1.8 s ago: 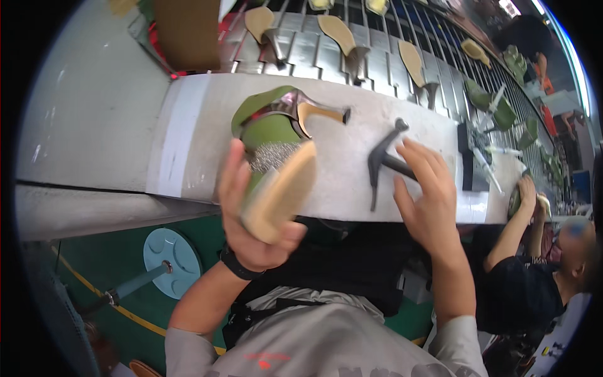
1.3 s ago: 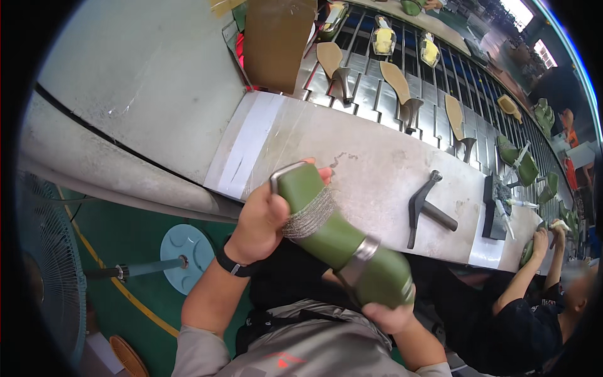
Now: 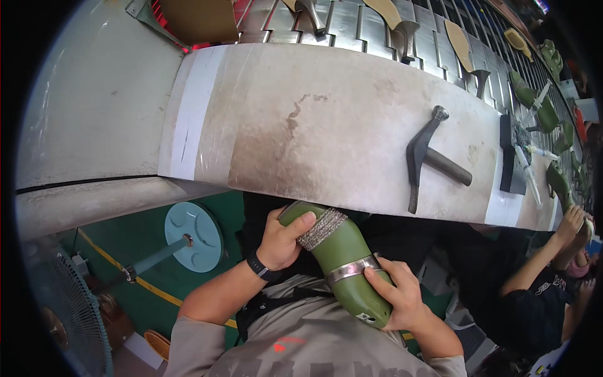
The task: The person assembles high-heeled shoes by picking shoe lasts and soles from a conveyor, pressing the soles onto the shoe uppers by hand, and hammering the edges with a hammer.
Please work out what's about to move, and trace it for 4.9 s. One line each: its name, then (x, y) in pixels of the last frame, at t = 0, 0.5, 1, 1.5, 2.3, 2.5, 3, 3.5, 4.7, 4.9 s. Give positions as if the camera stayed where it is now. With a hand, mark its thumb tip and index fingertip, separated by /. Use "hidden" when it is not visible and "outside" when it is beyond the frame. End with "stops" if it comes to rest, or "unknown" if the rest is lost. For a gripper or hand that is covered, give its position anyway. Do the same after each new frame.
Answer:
green-lasted high-heeled shoe: (341, 259) (338, 269) (344, 277) (539, 53) (525, 78) stops
green last with silver upper: outside outside outside outside outside outside (401, 3) (363, 66) (299, 147) (294, 151)
tan sole with silver heel: (464, 55) (464, 55) (464, 55) (464, 55) (478, 79) (484, 2) outside (407, 26) (417, 111) (413, 113)
left hand: (311, 216)/(319, 211) (294, 235)/(315, 207) (306, 264)/(329, 218) (367, 162)/(371, 151) (367, 169)/(365, 158) (364, 176)/(358, 167) (364, 183)/(360, 172) (371, 149)/(378, 105) (282, 145)/(292, 108) (273, 153)/(291, 111)
right hand: (360, 305)/(365, 266) (365, 313)/(353, 293) (367, 317)/(366, 303) (540, 50)/(533, 46) (483, 57)/(487, 58) (490, 12)/(488, 8) outside (449, 47)/(430, 58) (449, 149)/(419, 163) (426, 121)/(418, 155)

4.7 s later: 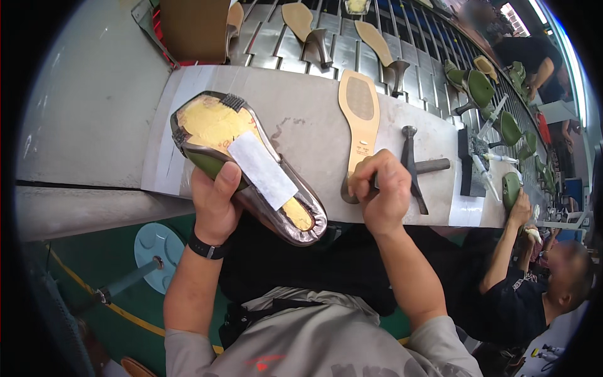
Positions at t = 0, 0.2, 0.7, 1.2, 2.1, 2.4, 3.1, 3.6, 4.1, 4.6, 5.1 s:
green last with silver upper: (250, 168) (246, 170) (260, 159) (322, 136) (338, 290) (319, 280) (311, 269) (319, 252) (319, 237) (232, 295) (226, 276)
tan sole with silver heel: (361, 127) (357, 129) (358, 139) (359, 242) (343, 272) (342, 274) (360, 268) (390, 211) (396, 192) (291, 322) (221, 319)
left hand: (226, 161)/(239, 129) (218, 168)/(237, 131) (236, 132)/(261, 111) (330, 179)/(324, 105) outside/(380, 204) (350, 372)/(375, 212) (357, 321)/(397, 200) (327, 49)/(416, 81) (378, 187)/(387, 59) (204, 364)/(242, 300) (178, 300)/(132, 248)
right hand: (387, 157)/(360, 174) (364, 134)/(359, 167) (367, 185)/(377, 177) (365, 256)/(351, 244) (359, 310)/(337, 318) (357, 316)/(336, 322) (372, 308)/(347, 319) (421, 236)/(361, 235) (429, 207)/(372, 208) (292, 343)/(296, 338) (240, 350)/(243, 333)

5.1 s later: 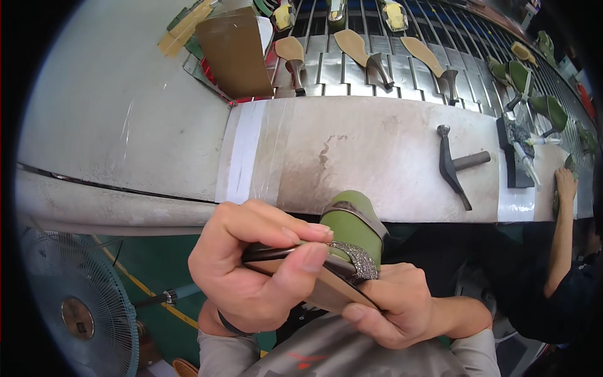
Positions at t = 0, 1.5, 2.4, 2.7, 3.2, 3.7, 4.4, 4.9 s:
green last with silver upper: (349, 238) (397, 160) (344, 190) (333, 198) (333, 196) (348, 193) stops
tan sole with silver heel: (325, 287) (391, 222) (366, 220) (351, 212) (348, 207) (370, 186) stops
left hand: (323, 250)/(285, 228) (337, 126)/(376, 90) (288, 152)/(362, 153) (281, 162)/(361, 157) (283, 129)/(357, 142) (332, 92)/(373, 115) (335, 92)/(375, 117) (344, 88)/(374, 116)
right hand: (338, 310)/(341, 297) (381, 228)/(386, 139) (381, 230)/(376, 204) (362, 213)/(362, 195) (361, 191)/(357, 172) (371, 159)/(378, 129) (346, 158)/(369, 160) (370, 173)/(391, 179)

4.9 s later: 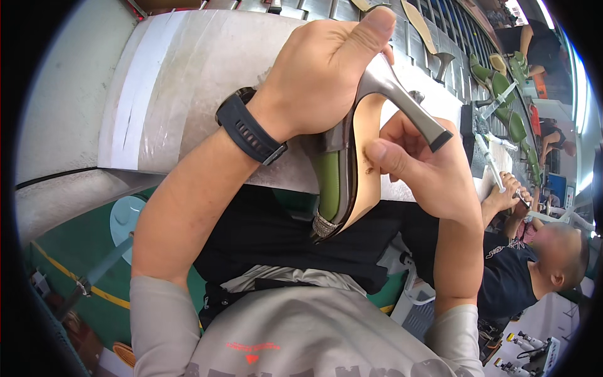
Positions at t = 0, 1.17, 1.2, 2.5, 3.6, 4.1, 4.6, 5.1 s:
green last with silver upper: (333, 165) (341, 163) (342, 163) (339, 157) (350, 129) (356, 130) (364, 118) (357, 118)
tan sole with silver heel: (366, 151) (375, 151) (375, 151) (368, 159) (340, 169) (345, 170) (354, 157) (352, 161)
left hand: (393, 12)/(391, 64) (407, 23)/(381, 64) (409, 23)/(382, 65) (359, 5)/(359, 51) (321, 188)/(329, 125) (338, 191)/(340, 133) (345, 172)/(353, 128) (344, 180)/(348, 135)
right hand: (367, 136)/(383, 148) (362, 122)/(363, 103) (361, 122)/(363, 103) (348, 123)/(352, 111) (350, 159)/(381, 105) (353, 163)/(385, 107) (369, 150)/(388, 95) (359, 158)/(373, 100)

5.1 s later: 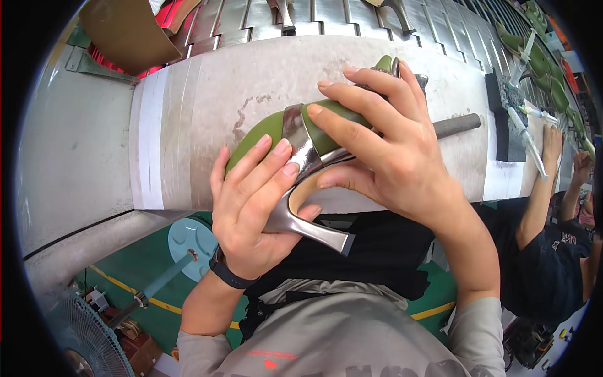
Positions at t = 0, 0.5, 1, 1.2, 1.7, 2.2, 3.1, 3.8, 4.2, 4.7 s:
black cobbler's hammer: (452, 125) (452, 125) (452, 125) (452, 125) (432, 135) (468, 103) (463, 68) (476, 134) (475, 103) (453, 187)
green last with silver upper: (309, 137) (312, 134) (313, 131) (328, 123) (358, 111) (365, 101) (372, 104) (366, 104) (369, 96) (360, 106)
tan sole with silver heel: (311, 187) (318, 181) (322, 184) (341, 170) (368, 152) (389, 132) (395, 111) (387, 132) (385, 127) (365, 150)
left hand: (319, 204)/(294, 161) (323, 206)/(299, 161) (339, 213)/(311, 159) (335, 220)/(307, 145) (384, 98)/(366, 65) (376, 113)/(372, 46) (374, 138)/(372, 52) (375, 118)/(367, 48) (370, 107)/(364, 52) (366, 113)/(349, 70)
right hand: (323, 181)/(319, 110) (322, 190)/(324, 111) (355, 157)/(327, 100) (376, 149)/(377, 74) (455, 146)/(434, 115) (448, 93)/(428, 83) (421, 66)/(414, 61) (424, 133)/(419, 105) (425, 114)/(416, 84) (407, 169)/(405, 121)

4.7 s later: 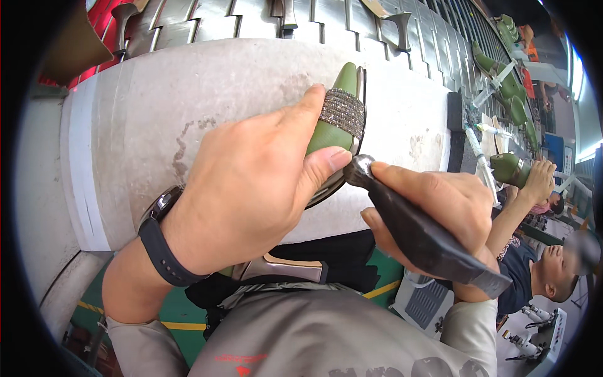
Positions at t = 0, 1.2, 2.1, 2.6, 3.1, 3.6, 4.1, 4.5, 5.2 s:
black cobbler's hammer: (419, 231) (346, 267) (351, 269) (377, 253) (411, 220) (411, 214) (484, 308) outside (380, 290)
green last with silver upper: (328, 139) (301, 162) (295, 172) (301, 171) (264, 200) (231, 177) (377, 341) (346, 337) (246, 204)
tan sole with silver heel: (332, 191) (317, 201) (318, 199) (323, 197) (324, 199) (324, 181) (429, 328) (428, 333) (298, 196)
left hand: (335, 151)/(318, 91) (307, 170)/(294, 124) (309, 149)/(297, 120) (322, 160)/(302, 119) (294, 164)/(304, 136) (279, 237)/(236, 78) (402, 330)/(517, 267) (410, 322)/(495, 300) (304, 248)/(289, 238)
right hand: (374, 209)/(381, 166) (305, 252)/(313, 215) (302, 254)/(315, 218) (312, 247)/(323, 221) (382, 189)/(392, 182) (380, 184)/(395, 168) (448, 304)/(486, 240) outside/(472, 353) (344, 285)/(342, 250)

